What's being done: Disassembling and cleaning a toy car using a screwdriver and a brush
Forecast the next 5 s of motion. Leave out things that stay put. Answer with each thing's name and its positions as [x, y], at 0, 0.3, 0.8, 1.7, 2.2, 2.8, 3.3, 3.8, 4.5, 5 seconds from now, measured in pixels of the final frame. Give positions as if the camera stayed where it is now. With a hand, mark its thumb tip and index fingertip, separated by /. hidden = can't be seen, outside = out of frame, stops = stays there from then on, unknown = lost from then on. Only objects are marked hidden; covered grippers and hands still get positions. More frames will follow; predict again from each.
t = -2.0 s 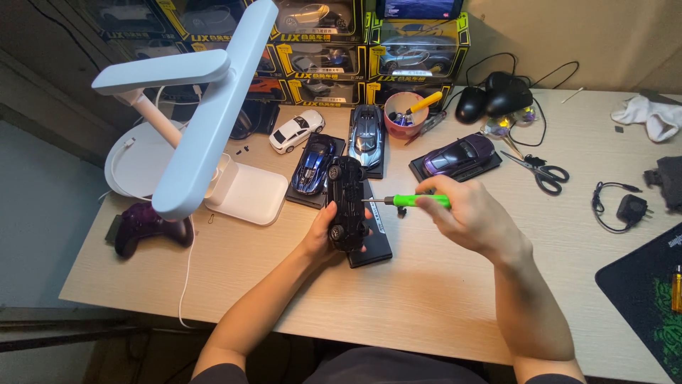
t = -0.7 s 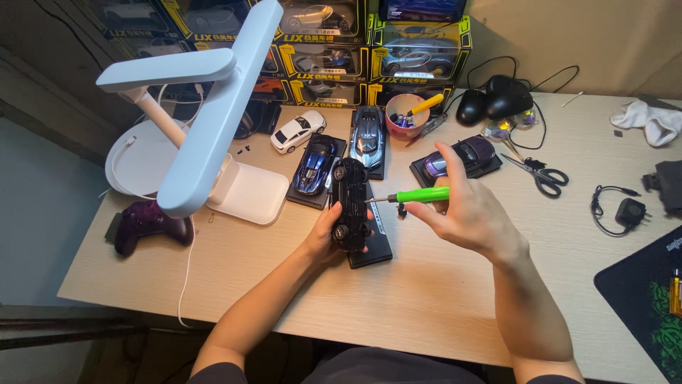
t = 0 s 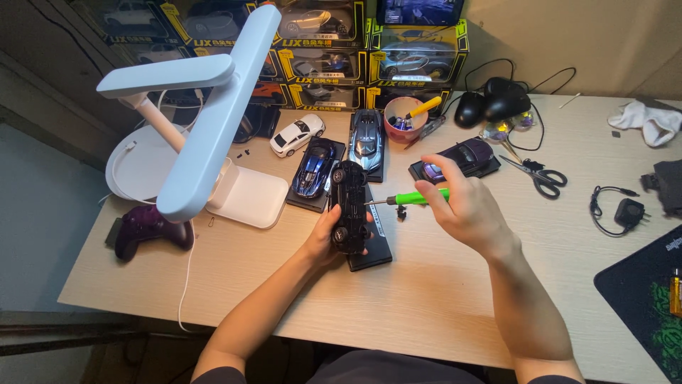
black toy car: [348, 208] [349, 208] [345, 205] [349, 208] [356, 215] [364, 222] [360, 219] [361, 218] [364, 223] [358, 217]
green-handled screwdriver: [411, 198] [410, 197] [408, 201] [442, 191] [389, 209] [386, 216] [385, 216] [386, 218] [383, 224] [387, 211]
left hand: [340, 206]/[362, 210] [340, 207]/[361, 208] [336, 203]/[359, 207] [331, 204]/[364, 211] [351, 215]/[371, 216] [360, 226]/[373, 225] [356, 216]/[373, 220] [355, 213]/[374, 217] [354, 213]/[378, 222] [352, 208]/[373, 217]
right hand: [423, 182]/[422, 160] [424, 184]/[421, 163] [414, 213]/[424, 167] [433, 168]/[429, 174] [375, 211]/[376, 214] [381, 223]/[390, 222] [376, 223]/[383, 220] [379, 226]/[387, 222] [374, 236]/[388, 222] [373, 217]/[378, 216]

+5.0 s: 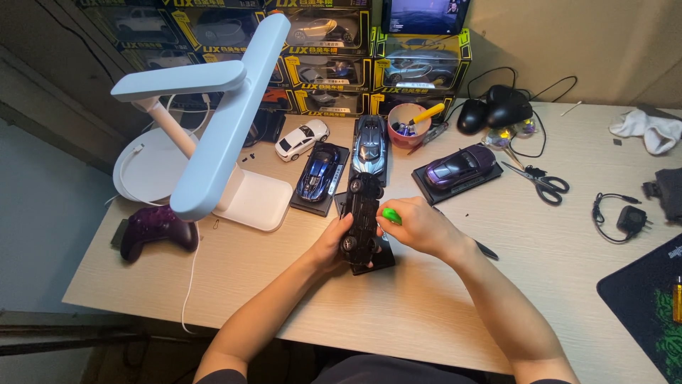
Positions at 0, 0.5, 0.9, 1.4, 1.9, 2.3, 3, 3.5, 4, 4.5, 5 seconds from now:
black toy car: [361, 221] [362, 221] [352, 211] [346, 207] [347, 208] [351, 211] [356, 215] [363, 222] stops
green-handled screwdriver: [390, 215] [386, 223] [422, 201] [414, 195] [410, 196] [411, 203] [401, 210] [391, 222] stops
left hand: [355, 212]/[376, 221] [355, 214]/[373, 221] [335, 203]/[369, 217] [328, 202]/[365, 208] [331, 204]/[367, 210] [342, 208]/[367, 214] [348, 212]/[370, 215] [361, 226]/[372, 224] [368, 229]/[373, 225] [365, 222]/[371, 222] [359, 216]/[374, 225]
right hand: [376, 221]/[381, 220] [380, 228]/[383, 220] [410, 202]/[417, 194] [414, 190]/[415, 192] [410, 191]/[412, 193] [420, 209]/[417, 199] [382, 208]/[379, 202] [380, 222]/[386, 221] stops

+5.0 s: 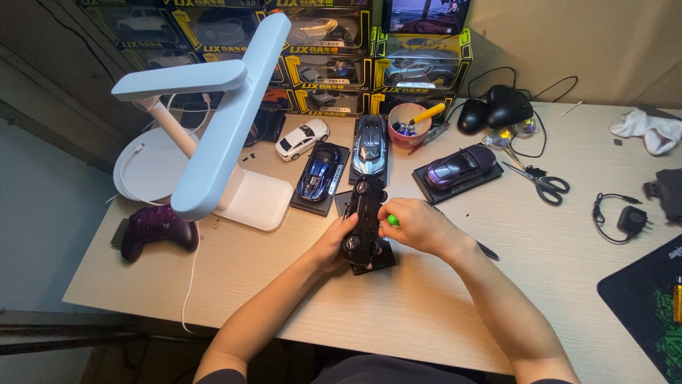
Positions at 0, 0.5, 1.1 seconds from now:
green-handled screwdriver: [393, 221] [480, 185] [487, 200]
left hand: [359, 216]/[374, 225] [353, 208]/[375, 221] [345, 209]/[375, 213]
right hand: [379, 224]/[385, 222] [465, 195]/[475, 198] [486, 214]/[489, 219]

